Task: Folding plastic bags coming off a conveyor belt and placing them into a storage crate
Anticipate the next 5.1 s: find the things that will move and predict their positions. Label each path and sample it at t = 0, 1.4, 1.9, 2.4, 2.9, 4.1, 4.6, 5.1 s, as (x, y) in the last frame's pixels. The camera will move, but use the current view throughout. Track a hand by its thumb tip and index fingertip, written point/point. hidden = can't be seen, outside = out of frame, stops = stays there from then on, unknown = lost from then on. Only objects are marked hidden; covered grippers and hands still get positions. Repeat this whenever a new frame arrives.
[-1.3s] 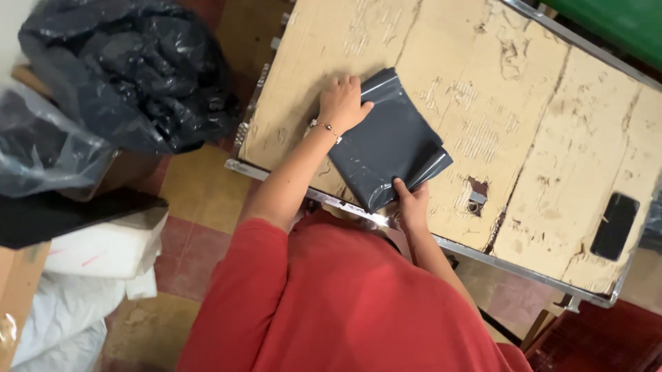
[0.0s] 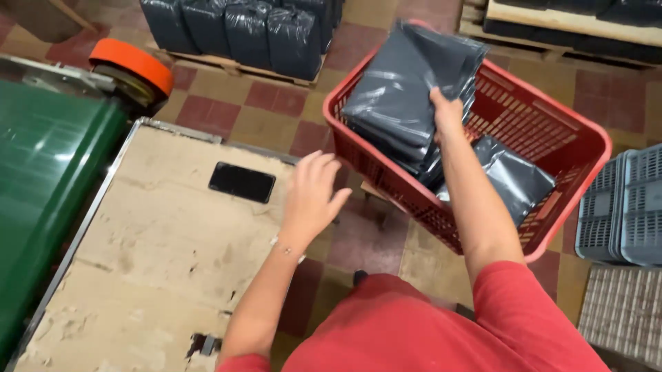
stack of folded dark plastic bags: (414, 88) (412, 104) (412, 104) hidden hidden hidden hidden hidden
dark grey plastic bag: hidden hidden outside outside outside outside (72, 288) (72, 288)
left hand: (350, 191)/(338, 165) (371, 221)/(365, 187) (267, 341)/(257, 328) outside outside outside outside outside
right hand: (430, 85)/(434, 87) (373, 103)/(377, 72) (238, 250)/(236, 239) (198, 320)/(191, 291) (210, 307)/(201, 285) (133, 243)/(141, 244) outside (186, 356)/(164, 360)

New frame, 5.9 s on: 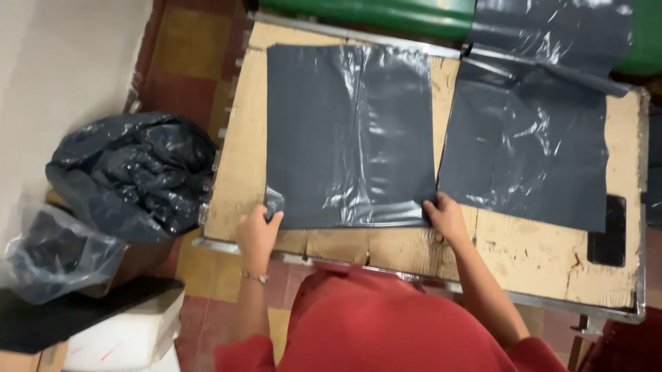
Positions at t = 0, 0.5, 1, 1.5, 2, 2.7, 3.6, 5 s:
dark grey plastic bag: (350, 136) (352, 131) (351, 150) (350, 180) (350, 182) (360, 210) (326, 184) (326, 184)
dark grey plastic bag: (533, 114) (533, 114) (533, 114) (533, 114) (533, 114) (533, 114) (564, 139) (633, 224)
left hand: (282, 210)/(268, 214) (375, 168)/(365, 139) (266, 110)/(304, 117) (289, 147)/(268, 134) (329, 181)/(312, 150) (324, 188)/(330, 203) (439, 200)/(454, 163) (482, 189)/(475, 182)
right hand: (426, 198)/(432, 196) (396, 83)/(413, 50) (404, 118)/(408, 113) (416, 208)/(423, 208) (371, 173)/(381, 144) (364, 254)/(361, 252) (476, 200)/(505, 174) outside

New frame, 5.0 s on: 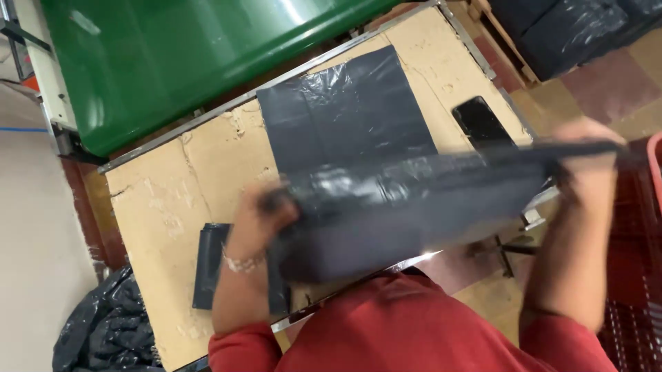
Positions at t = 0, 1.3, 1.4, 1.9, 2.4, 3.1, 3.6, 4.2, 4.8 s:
dark grey plastic bag: (217, 267) (217, 267) (217, 267) (217, 267) (217, 267) (217, 267) (217, 267) (217, 267) (239, 258)
dark grey plastic bag: (388, 170) (356, 156) (363, 180) (365, 186) (377, 179) (386, 196) (415, 188) (414, 209) (245, 244)
left hand: (292, 208)/(285, 205) (281, 132)/(315, 139) (266, 143)/(296, 146) (312, 206)/(295, 195) (369, 252)/(362, 250) (404, 265)/(398, 267) (373, 174)/(364, 179) (348, 242)/(336, 231) (200, 254)/(190, 260)
right hand: (534, 149)/(535, 124) (387, 82)/(390, 74) (405, 119)/(408, 113) (435, 192)/(426, 188) (405, 238)/(394, 209) (385, 264)/(383, 255) (446, 215)/(436, 218) (398, 209)/(403, 200) (276, 249)/(278, 236)

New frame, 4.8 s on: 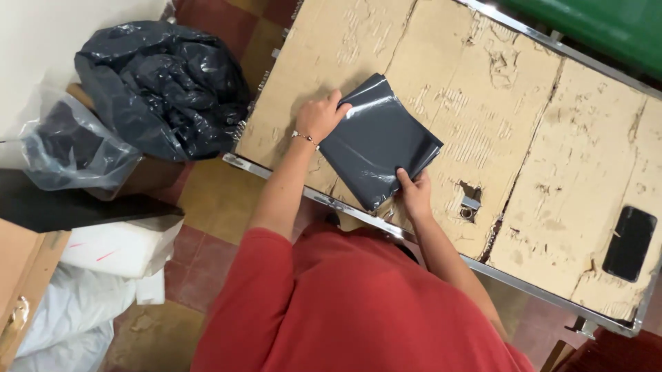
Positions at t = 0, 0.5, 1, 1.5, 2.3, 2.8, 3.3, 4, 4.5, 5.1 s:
dark grey plastic bag: (378, 147) (378, 148) (606, 349) outside outside outside outside hidden hidden hidden
dark grey plastic bag: (380, 139) (389, 146) outside outside outside outside outside hidden hidden hidden
left hand: (350, 110)/(334, 104) (368, 113)/(356, 98) (609, 310)/(661, 296) outside outside outside (500, 340)/(498, 339) (389, 204)/(384, 205) (394, 135)/(386, 139) (392, 128)/(382, 135)
right hand: (399, 169)/(408, 161) (355, 199)/(356, 175) (561, 341)/(574, 330) outside outside outside outside (489, 208)/(513, 201) (492, 207)/(513, 201) (496, 200)/(513, 193)

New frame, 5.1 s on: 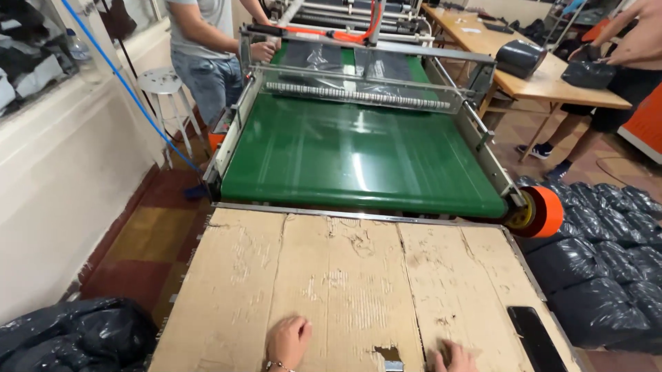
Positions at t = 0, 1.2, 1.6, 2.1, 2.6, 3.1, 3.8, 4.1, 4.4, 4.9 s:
dark grey plastic bag: (308, 67) (298, 167) (303, 203) (296, 282) (299, 279) (296, 278) (293, 273) (299, 307) (305, 344) (301, 288)
dark grey plastic bag: (388, 75) (419, 156) (424, 205) (426, 265) stops
left hand: (308, 324)/(302, 334) (296, 213)/(299, 217) (286, 262)/(283, 263) (236, 353)/(231, 348) (228, 348)/(228, 350) outside outside/(238, 361) outside outside (233, 282)/(224, 286)
right hand: (434, 351)/(443, 338) (430, 215)/(419, 219) (454, 299)/(433, 293) (356, 324)/(367, 314) (342, 340)/(358, 316) (346, 318)/(366, 306) (341, 307)/(356, 280) outside/(395, 369) outside (349, 253)/(357, 253)

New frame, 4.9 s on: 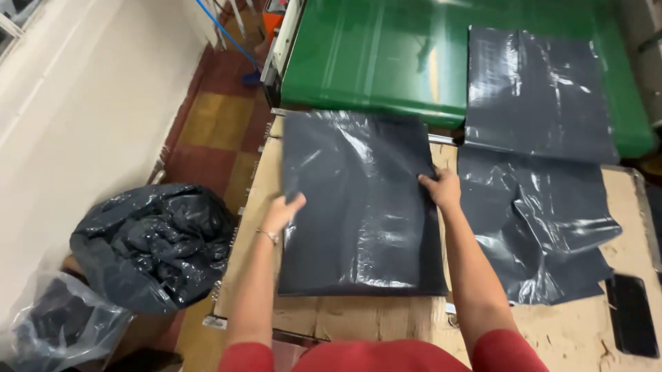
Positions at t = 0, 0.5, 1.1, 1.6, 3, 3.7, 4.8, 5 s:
dark grey plastic bag: (360, 202) (364, 196) (369, 213) (361, 252) (366, 303) (353, 284) (365, 286) (365, 286)
dark grey plastic bag: (538, 165) (538, 165) (538, 165) (538, 165) (538, 165) (521, 195) (545, 179) (527, 200)
left hand: (295, 198)/(287, 199) (384, 221)/(376, 195) (307, 176)/(338, 182) (305, 204)/(291, 199) (345, 280)/(348, 288) (369, 261)/(365, 244) (472, 288)/(486, 268) (451, 293)/(471, 288)
right hand: (422, 179)/(431, 180) (409, 145)/(433, 136) (426, 175)/(431, 167) (424, 297)/(417, 276) (374, 342)/(370, 331) (567, 272)/(574, 270) (634, 251)/(621, 244) (611, 306)/(617, 288)

